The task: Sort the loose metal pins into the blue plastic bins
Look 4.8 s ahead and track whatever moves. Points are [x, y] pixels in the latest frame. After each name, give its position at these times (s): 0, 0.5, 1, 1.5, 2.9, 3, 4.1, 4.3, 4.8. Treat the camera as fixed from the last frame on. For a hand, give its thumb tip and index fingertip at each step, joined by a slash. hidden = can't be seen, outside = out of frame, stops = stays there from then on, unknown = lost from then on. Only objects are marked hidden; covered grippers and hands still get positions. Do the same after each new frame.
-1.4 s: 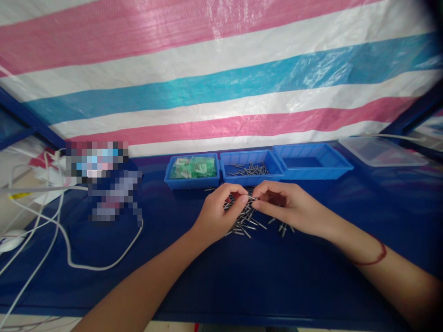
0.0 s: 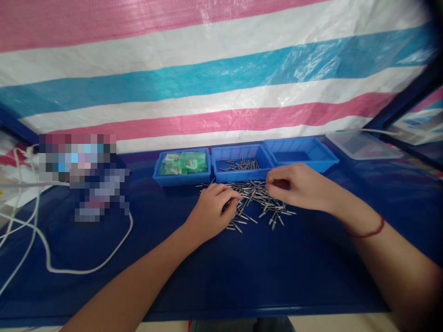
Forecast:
silver metal pin: hidden hidden hidden [250, 198] [240, 188] [241, 188] hidden hidden hidden
left hand: [236, 200]/[242, 201] [241, 209]/[243, 199] [234, 208]/[247, 201] [236, 208]/[245, 203] [233, 193]/[236, 191] [235, 194]/[238, 191] [230, 193]/[238, 190] [229, 194]/[239, 194] [231, 197]/[240, 198]
right hand: [269, 189]/[278, 195] [265, 202]/[261, 202] [263, 197]/[255, 199] [257, 196]/[258, 201] [243, 195]/[246, 194] [246, 193]/[250, 192] [255, 175]/[252, 180] [257, 197]/[251, 203] [251, 202]/[250, 207]

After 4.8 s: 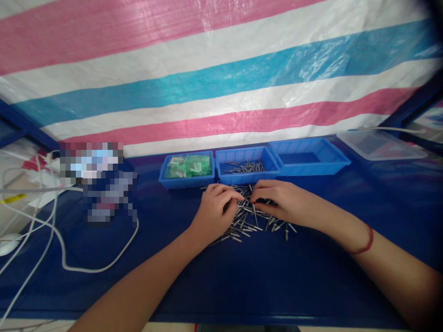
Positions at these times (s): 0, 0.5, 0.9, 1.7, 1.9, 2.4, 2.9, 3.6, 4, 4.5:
silver metal pin: hidden [250, 203] [249, 205] [245, 196] [244, 198] [244, 196] [243, 197] [248, 158] hidden hidden
left hand: [235, 200]/[244, 201] [247, 211]/[249, 205] [246, 211]/[249, 209] [247, 205]/[248, 198] [248, 205]/[248, 205] [248, 204]/[248, 202] [247, 204]/[243, 201] [233, 195]/[232, 178] [213, 190]/[226, 190] [204, 191]/[214, 192]
right hand: [256, 205]/[255, 210] [254, 202]/[254, 207] [254, 205]/[254, 210] [254, 200]/[247, 199] [252, 201]/[246, 198] [249, 202]/[246, 200] [253, 202]/[244, 200] [257, 166]/[255, 161] [267, 186]/[256, 186] [252, 208]/[244, 210]

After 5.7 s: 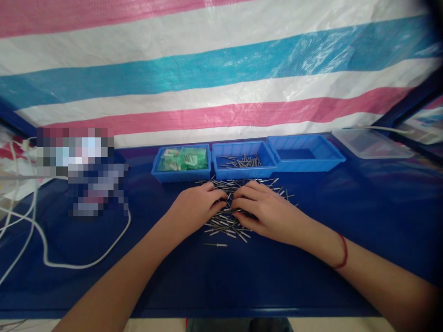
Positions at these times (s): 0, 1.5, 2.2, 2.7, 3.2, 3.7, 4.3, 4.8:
left hand: [225, 203]/[224, 201] [242, 201]/[239, 205] [236, 193]/[235, 193] [234, 199]/[235, 192] [226, 222]/[226, 191] [203, 233]/[209, 226] [216, 227]/[217, 201] [217, 225]/[224, 201]
right hand: [236, 213]/[234, 214] [243, 196]/[240, 195] [246, 190]/[242, 190] [258, 154]/[253, 149] [294, 189]/[288, 189] [257, 215]/[254, 202] [247, 208]/[240, 193] [251, 205]/[247, 207]

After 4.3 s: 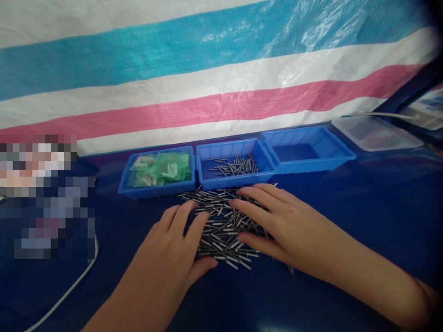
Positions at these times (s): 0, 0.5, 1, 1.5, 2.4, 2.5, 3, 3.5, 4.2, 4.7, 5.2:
silver metal pin: hidden hidden hidden hidden hidden hidden hidden [236, 219] [237, 216] [235, 216] [270, 156]
left hand: [206, 256]/[205, 221] [207, 253]/[213, 221] [203, 240]/[216, 219] unknown
right hand: [243, 232]/[233, 212] [247, 228]/[242, 229] [259, 210]/[251, 213] [302, 226]/[288, 202] [272, 218]/[266, 225] [274, 217]/[266, 224] [277, 206]/[265, 206] [251, 228]/[243, 230] [249, 223]/[248, 224] [248, 223]/[246, 224] [277, 177]/[272, 182]

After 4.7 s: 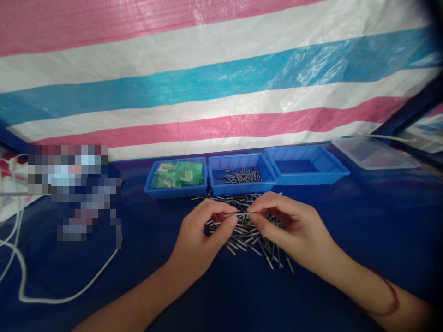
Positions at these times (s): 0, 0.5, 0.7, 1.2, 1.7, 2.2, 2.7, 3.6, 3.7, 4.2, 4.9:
silver metal pin: [242, 213] [272, 166] [308, 156] [306, 163] [304, 170] [303, 175] stops
silver metal pin: hidden hidden hidden hidden hidden [235, 213] [246, 222] [240, 218] [240, 216] [278, 199] [331, 177]
left hand: [233, 221]/[236, 215] [232, 220]/[234, 207] [234, 226]/[239, 220] [239, 236]/[240, 235] [234, 229]/[239, 227] [231, 218]/[232, 218] [240, 229]/[239, 228] [231, 221]/[232, 221] [232, 222]/[231, 218] [230, 234]/[239, 227] [237, 222]/[237, 220]
right hand: [253, 217]/[251, 218] [276, 183]/[273, 187] [308, 156]/[297, 162] [278, 187]/[271, 181] [288, 183]/[281, 177] [253, 218]/[248, 208] [254, 223]/[253, 224] [246, 222]/[244, 225] [251, 215]/[249, 219] [276, 173]/[273, 169] [243, 225]/[239, 218]

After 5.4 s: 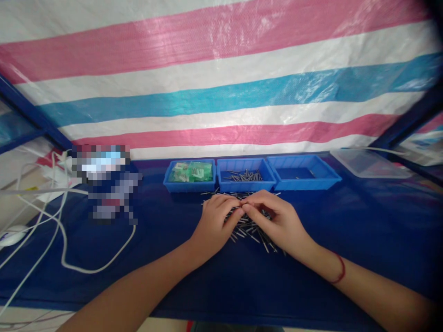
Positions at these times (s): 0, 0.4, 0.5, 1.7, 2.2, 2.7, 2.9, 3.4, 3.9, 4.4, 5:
silver metal pin: [242, 206] [244, 203] [244, 203] [305, 174] stops
silver metal pin: hidden hidden hidden hidden [242, 207] [245, 204] [244, 204] [243, 203] [244, 198] [268, 187] [294, 175]
left hand: [242, 211]/[244, 209] [241, 210]/[239, 208] [239, 208]/[238, 207] [237, 215]/[235, 213] [239, 209]/[240, 210] [239, 206]/[241, 204] [238, 206]/[241, 204] [238, 207]/[240, 204] [238, 207]/[240, 202] [241, 221]/[241, 222] [243, 219]/[241, 221]
right hand: [247, 209]/[244, 207] [249, 207]/[248, 207] [250, 206]/[248, 207] [252, 206]/[253, 211] [246, 212]/[242, 213] [246, 212]/[239, 214] [245, 211]/[236, 212] [245, 211]/[239, 212] [254, 200]/[251, 203] [290, 167]/[291, 161] [255, 202]/[251, 202]

